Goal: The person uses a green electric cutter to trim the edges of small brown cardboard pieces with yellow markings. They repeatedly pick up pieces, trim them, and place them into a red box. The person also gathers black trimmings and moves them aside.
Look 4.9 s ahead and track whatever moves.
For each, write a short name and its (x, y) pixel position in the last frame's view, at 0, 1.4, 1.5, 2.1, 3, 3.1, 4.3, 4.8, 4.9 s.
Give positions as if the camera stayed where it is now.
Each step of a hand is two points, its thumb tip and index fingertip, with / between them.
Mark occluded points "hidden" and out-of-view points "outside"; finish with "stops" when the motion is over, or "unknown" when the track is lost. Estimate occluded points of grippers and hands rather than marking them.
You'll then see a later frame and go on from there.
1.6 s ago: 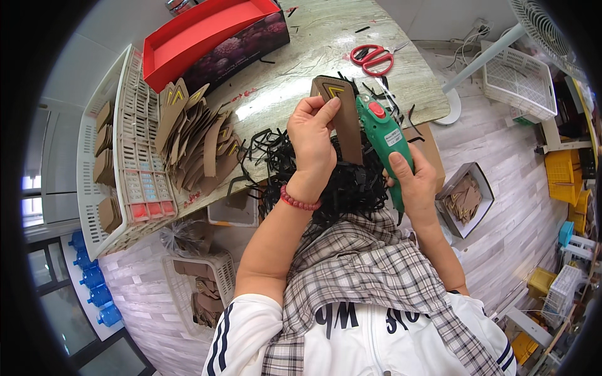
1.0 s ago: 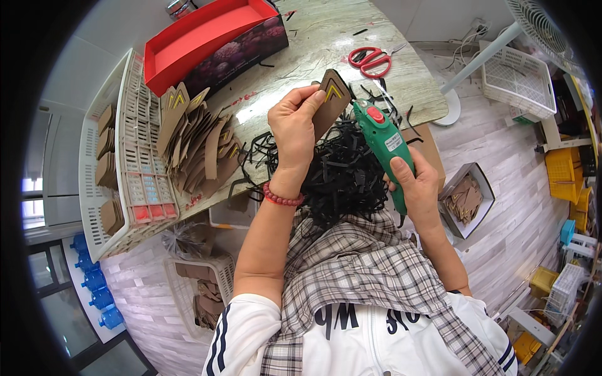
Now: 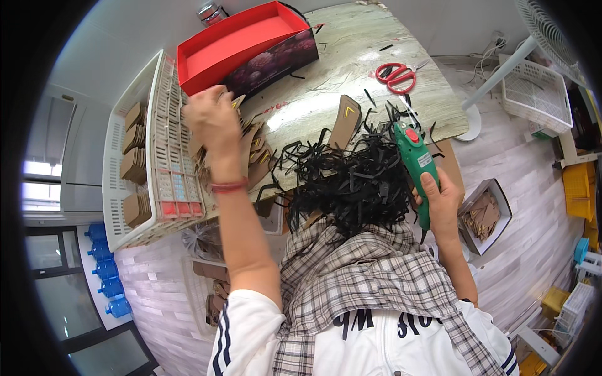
green electric cutter: (417, 160) (402, 160) (403, 160) (406, 163) (413, 160) (414, 160) (427, 163) (436, 165) (433, 164)
brown piece with yellow chevron: (231, 105) (207, 123) (207, 123) (207, 123) (207, 123) (207, 123) hidden hidden hidden
brown piece with yellow chevron: (344, 122) (351, 107) (353, 105) (367, 119) (371, 136) (365, 130) (207, 103) (205, 119) (205, 119)
brown piece with yellow chevron: hidden (345, 65) (350, 62) (391, 113) (391, 113) (391, 113) (391, 113) (397, 139) (392, 142)
left hand: (227, 93)/(221, 88) (342, 92)/(339, 91) (346, 92)/(343, 91) (352, 100)/(349, 101) (365, 120)/(364, 118) (359, 115)/(359, 112) (209, 94)/(200, 94) (387, 117)/(369, 102) (385, 119)/(370, 103)
right hand: (423, 174)/(418, 171) (406, 173)/(405, 166) (406, 174)/(405, 166) (411, 176)/(410, 169) (417, 174)/(414, 168) (416, 175)/(414, 169) (434, 175)/(428, 172) (443, 176)/(435, 178) (441, 175)/(433, 176)

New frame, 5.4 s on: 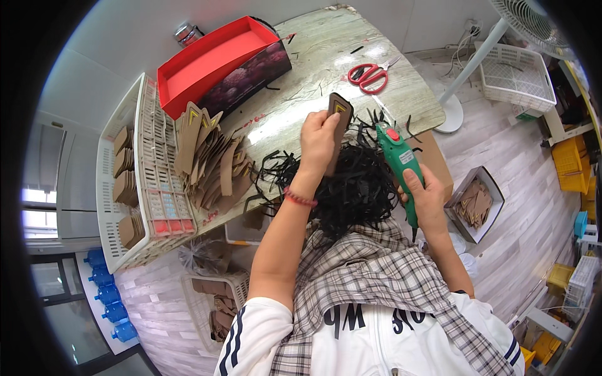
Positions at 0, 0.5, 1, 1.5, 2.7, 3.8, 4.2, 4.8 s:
green electric cutter: (401, 160) (379, 165) (386, 162) (387, 161) (371, 116) (355, 111) stops
brown piece with yellow chevron: (338, 130) (328, 130) (344, 140) (333, 136) (192, 133) (194, 143) stops
white plastic bin with orange clips: (245, 231) (245, 231) (245, 231) (245, 231) (245, 231) (245, 231) (245, 231) (264, 231)
left hand: (336, 116)/(337, 116) (315, 112)/(315, 110) (336, 123)/(338, 120) (327, 121)/(332, 118) (186, 122)/(195, 120) (307, 203)/(272, 181) (278, 217)/(273, 208) (277, 238)/(274, 238)
right hand: (406, 170)/(402, 170) (384, 179)/(384, 168) (390, 175)/(389, 168) (392, 176)/(391, 169) (375, 130)/(386, 120) (387, 181)/(402, 152) (379, 175)/(389, 149) (348, 165)/(350, 140)

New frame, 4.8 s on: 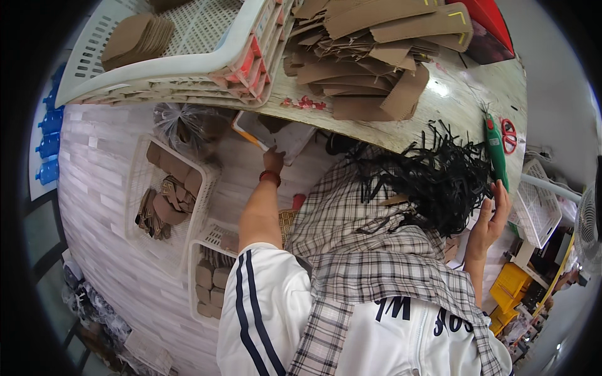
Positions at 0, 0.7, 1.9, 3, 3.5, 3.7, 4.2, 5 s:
white plastic bin with orange clips: (275, 134) (264, 163) (266, 163) (263, 161) (268, 173) stops
bunch of plain wide brown pieces: (274, 123) (274, 123) (263, 145) (276, 150) (286, 147) (295, 146) (301, 131) hidden
left hand: (281, 151)/(277, 148) (240, 217)/(239, 210) (256, 151)/(235, 143) (271, 161)/(265, 156) (288, 166)/(275, 158) (284, 172)/(265, 162) (309, 128)/(313, 128) (341, 120)/(339, 118)
right hand: (487, 198)/(500, 183) (323, 194)/(306, 165) (300, 199)/(296, 192) (300, 190)/(298, 182) (300, 147)/(300, 149) (316, 144)/(314, 146) (333, 201)/(331, 186) (459, 233)/(461, 218)

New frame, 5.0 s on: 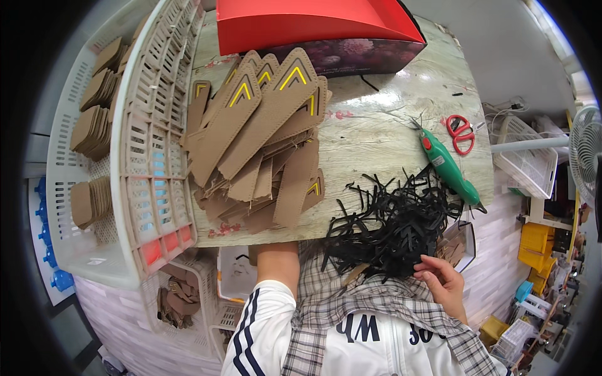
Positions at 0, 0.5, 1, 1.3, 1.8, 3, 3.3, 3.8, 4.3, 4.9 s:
large bunch of black trimmings: (395, 224) (395, 224) (395, 224) (385, 230) (391, 239) (239, 267) (259, 283) stops
small bunch of black trimmings: hidden hidden hidden hidden hidden (418, 272) (399, 237) (400, 242) (377, 261) (292, 274)
white plastic bin with orange clips: (239, 273) (239, 273) (268, 252) (262, 257) (258, 273) stops
left hand: (293, 187)/(291, 184) (286, 185)/(285, 182) (272, 178)/(272, 173) (277, 227)/(280, 218) (391, 239)/(384, 201) (241, 292)/(222, 273) (279, 274)/(271, 259) (387, 273)/(380, 219) (361, 285)/(367, 235) (295, 278)/(296, 271)
right hand: (424, 275)/(424, 257) (437, 281)/(441, 261) (439, 231)/(454, 204) (418, 223)/(432, 197) (391, 279)/(425, 231) (306, 317)/(294, 294) (432, 231)/(415, 223) (408, 255)/(412, 225) (400, 290)/(414, 254) (385, 282)/(382, 261)

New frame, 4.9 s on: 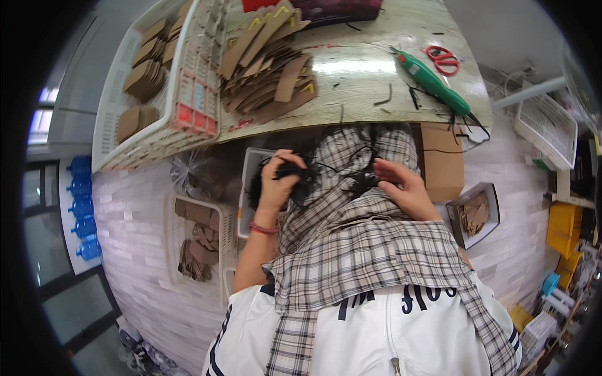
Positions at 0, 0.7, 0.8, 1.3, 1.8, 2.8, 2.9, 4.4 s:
brown piece with yellow chevron: (264, 34) (264, 34) (264, 34) (270, 33) (286, 36) outside outside outside
small bunch of black trimmings: (295, 179) (271, 185) (271, 185) (271, 185) (271, 185) hidden hidden hidden
large stack of brown chevron pieces: (266, 68) (266, 68) (267, 66) (267, 68) (285, 62) outside outside outside
left hand: (296, 179)/(296, 168) (230, 40)/(221, 39) (248, 21)/(228, 29) (272, 62)/(255, 48) (288, 67)/(266, 43) outside outside (257, 17)/(239, 22)
right hand: (382, 185)/(377, 163) (352, 103)/(342, 110) (323, 75)/(321, 102) (281, 59)/(280, 70) (293, 63)/(298, 69) outside outside (323, 48)/(324, 37)

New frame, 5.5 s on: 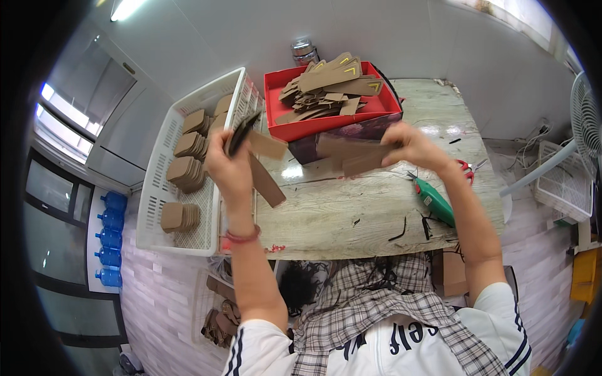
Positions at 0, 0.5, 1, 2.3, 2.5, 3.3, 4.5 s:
large stack of brown chevron pieces: (327, 90) (327, 90) (327, 90) (327, 90) (327, 90) (327, 90) (441, 70)
few brown chevron pieces: (356, 155) (339, 102) (339, 102) (339, 102) (339, 102) (339, 102) (441, 91)
few brown pieces with black patch: (259, 155) (333, 79) (324, 80) (324, 80) (324, 80) (324, 80) (439, 62)
small brown tab with black patch: (242, 133) (276, 106) (307, 84) (306, 85) (291, 79) (308, 73) (421, 45)
red box lid: (329, 99) (329, 99) (324, 98) (327, 104) (322, 104) (325, 104) (443, 88)
left hand: (247, 138)/(238, 133) (335, 100)/(327, 60) (338, 127)/(337, 108) (300, 92)/(293, 84) (289, 81)/(285, 80) (274, 83)/(259, 80) (365, 77)/(369, 80)
right hand: (384, 167)/(384, 150) (379, 93)/(384, 85) (375, 100)/(383, 101) (387, 99)/(392, 93) (388, 97)/(391, 95) (391, 93)/(393, 92) (507, 106)/(506, 107)

